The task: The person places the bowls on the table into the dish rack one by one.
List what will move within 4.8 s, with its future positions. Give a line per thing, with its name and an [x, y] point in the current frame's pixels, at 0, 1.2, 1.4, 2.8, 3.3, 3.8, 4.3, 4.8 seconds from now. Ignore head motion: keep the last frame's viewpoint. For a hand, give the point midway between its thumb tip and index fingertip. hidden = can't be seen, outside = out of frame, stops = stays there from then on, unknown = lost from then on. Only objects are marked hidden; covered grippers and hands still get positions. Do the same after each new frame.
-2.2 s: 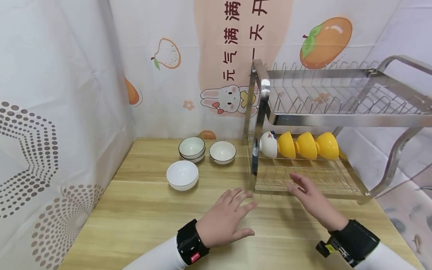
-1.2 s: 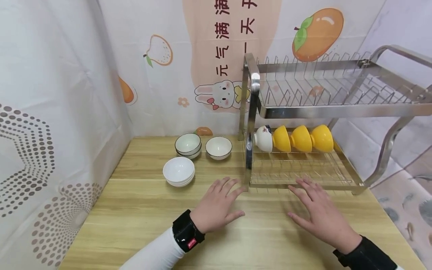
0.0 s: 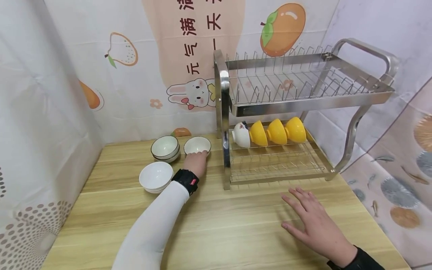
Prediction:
cream bowl with dark rim: [197, 146] [194, 165] [191, 176] [225, 227] [229, 221] [252, 184] [233, 142] [222, 135]
left hand: [208, 157] [201, 181] [199, 193] [230, 253] [236, 241] [241, 237] [242, 235] [235, 224]
right hand: [287, 213] [274, 211] [268, 211] [247, 250] [250, 243] [269, 195] [243, 147] [234, 137]

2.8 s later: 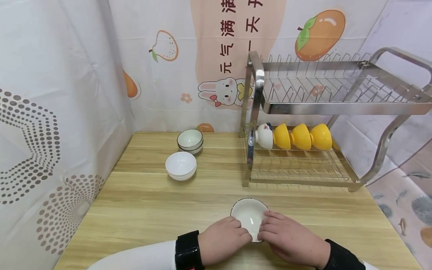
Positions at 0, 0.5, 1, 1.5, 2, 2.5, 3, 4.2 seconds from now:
cream bowl with dark rim: [250, 217] [255, 211] [278, 181] [260, 140] [249, 133] [250, 133] stops
left hand: [249, 243] [256, 233] [262, 229] [262, 228] [256, 217] stops
right hand: [267, 243] [271, 236] [292, 195] [268, 147] [258, 137] [259, 136] [264, 140] [267, 144]

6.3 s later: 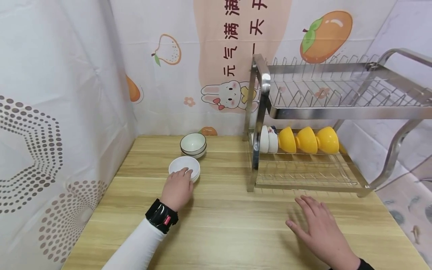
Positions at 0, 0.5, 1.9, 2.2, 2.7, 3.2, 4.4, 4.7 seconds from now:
plain white bowl: [184, 167] [184, 167] [251, 220] [255, 221] [264, 214] [323, 178] [341, 164] [341, 164]
left hand: [194, 176] [192, 184] [248, 244] [251, 247] [263, 236] [286, 216] [279, 215] [277, 215]
right hand: [297, 213] [298, 216] [264, 244] [269, 250] [277, 240] [338, 194] [356, 173] [358, 174]

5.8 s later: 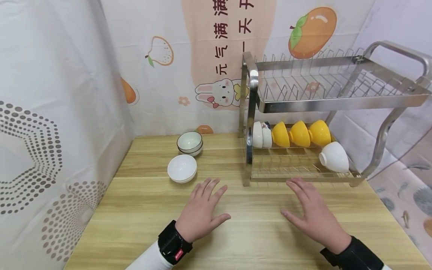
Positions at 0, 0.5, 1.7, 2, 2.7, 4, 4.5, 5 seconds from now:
plain white bowl: [182, 168] [182, 168] [183, 166] [183, 166] [183, 160] [262, 216] [266, 212] [283, 194]
left hand: [232, 202] [220, 192] [194, 180] [194, 178] [194, 178] [261, 243] [264, 239] [276, 211]
right hand: [290, 198] [283, 206] [294, 219] [295, 219] [294, 220] [275, 243] [278, 240] [293, 216]

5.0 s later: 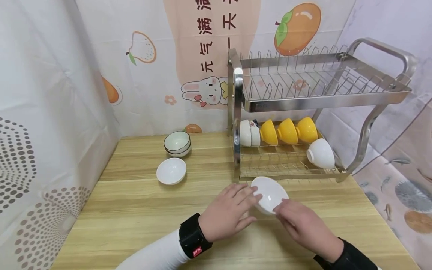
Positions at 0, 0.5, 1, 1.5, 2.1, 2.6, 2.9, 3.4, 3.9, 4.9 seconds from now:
plain white bowl: [270, 195] [304, 153] [298, 153] stops
plain white bowl: [171, 171] [171, 171] [171, 171] [171, 171] [171, 171] [171, 171] [171, 171] [171, 171] [171, 171] [183, 173]
right hand: [280, 216] [318, 163] [313, 159] [311, 161] [312, 164] [310, 170] [280, 191] [266, 207] [270, 216] [266, 215]

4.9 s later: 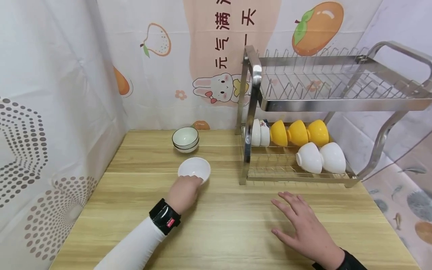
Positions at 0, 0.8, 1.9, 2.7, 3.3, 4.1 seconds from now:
plain white bowl: [194, 170] [256, 217] [274, 194] [292, 158] [289, 157] [288, 157]
left hand: [202, 188] [255, 243] [263, 220] [265, 215] [266, 215] [258, 211]
right hand: [277, 217] [269, 244] [286, 209] [304, 164] [300, 165] [306, 170]

